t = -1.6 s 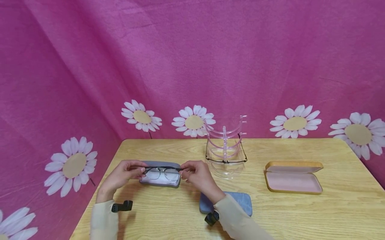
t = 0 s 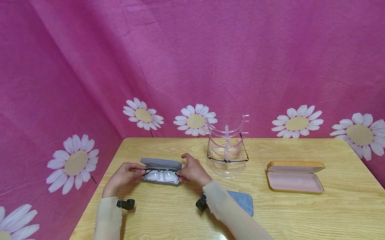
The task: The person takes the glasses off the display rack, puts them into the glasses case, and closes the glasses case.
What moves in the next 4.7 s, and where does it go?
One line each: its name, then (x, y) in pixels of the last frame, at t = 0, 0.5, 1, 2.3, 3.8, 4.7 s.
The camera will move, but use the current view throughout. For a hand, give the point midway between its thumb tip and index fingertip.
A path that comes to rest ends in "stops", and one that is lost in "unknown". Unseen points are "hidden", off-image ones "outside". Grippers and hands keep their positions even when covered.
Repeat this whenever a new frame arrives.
left hand: (150, 169) (151, 167) (151, 168) (148, 156) (146, 167) (153, 156)
right hand: (182, 163) (180, 165) (180, 168) (179, 162) (177, 175) (188, 166)

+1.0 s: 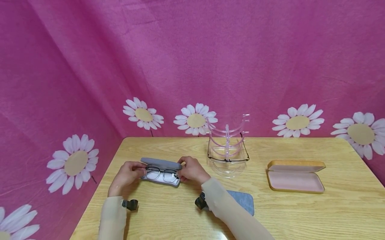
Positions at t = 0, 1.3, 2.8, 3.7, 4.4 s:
left hand: (151, 168) (149, 156) (147, 167) (153, 156) (167, 157)
right hand: (180, 168) (179, 161) (177, 174) (188, 166) (203, 166)

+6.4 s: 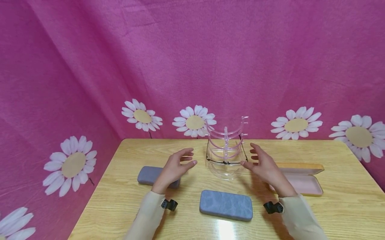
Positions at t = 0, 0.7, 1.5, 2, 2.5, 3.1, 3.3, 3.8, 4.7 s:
left hand: (198, 153) (207, 152) (210, 153) (211, 153) (211, 154) (211, 154) (211, 154) (212, 158) (210, 160)

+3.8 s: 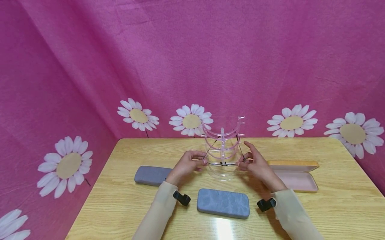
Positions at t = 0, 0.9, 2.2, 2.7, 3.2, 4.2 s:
thin black half-rim glasses: (223, 164) (223, 165) (225, 178) (226, 185) stops
left hand: (209, 157) (207, 159) (207, 171) (207, 176) (206, 178) (204, 174)
right hand: (241, 150) (242, 150) (243, 163) (245, 170) (243, 174) (242, 181)

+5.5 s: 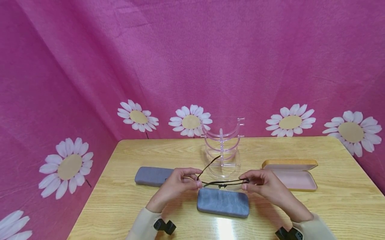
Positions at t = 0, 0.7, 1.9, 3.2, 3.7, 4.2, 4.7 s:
thin black half-rim glasses: (223, 184) (223, 183) (231, 178) (264, 177) (275, 176) (284, 176) (289, 176)
left hand: (204, 175) (206, 179) (212, 174) (243, 173) (252, 174) (261, 173) (267, 172)
right hand: (240, 180) (242, 178) (250, 173) (280, 172) (290, 171) (298, 171) (303, 172)

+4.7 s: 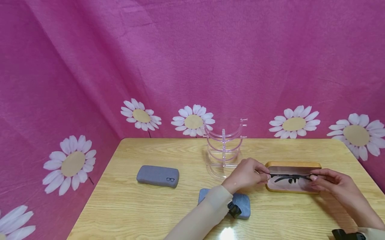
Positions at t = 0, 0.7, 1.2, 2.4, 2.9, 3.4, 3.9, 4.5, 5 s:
left hand: (269, 174) (276, 176) (275, 175) (270, 174) (271, 175) (271, 174) (269, 169) (270, 161) (270, 161)
right hand: (306, 175) (313, 175) (311, 174) (308, 178) (310, 178) (313, 176) (317, 169) (317, 165) (315, 166)

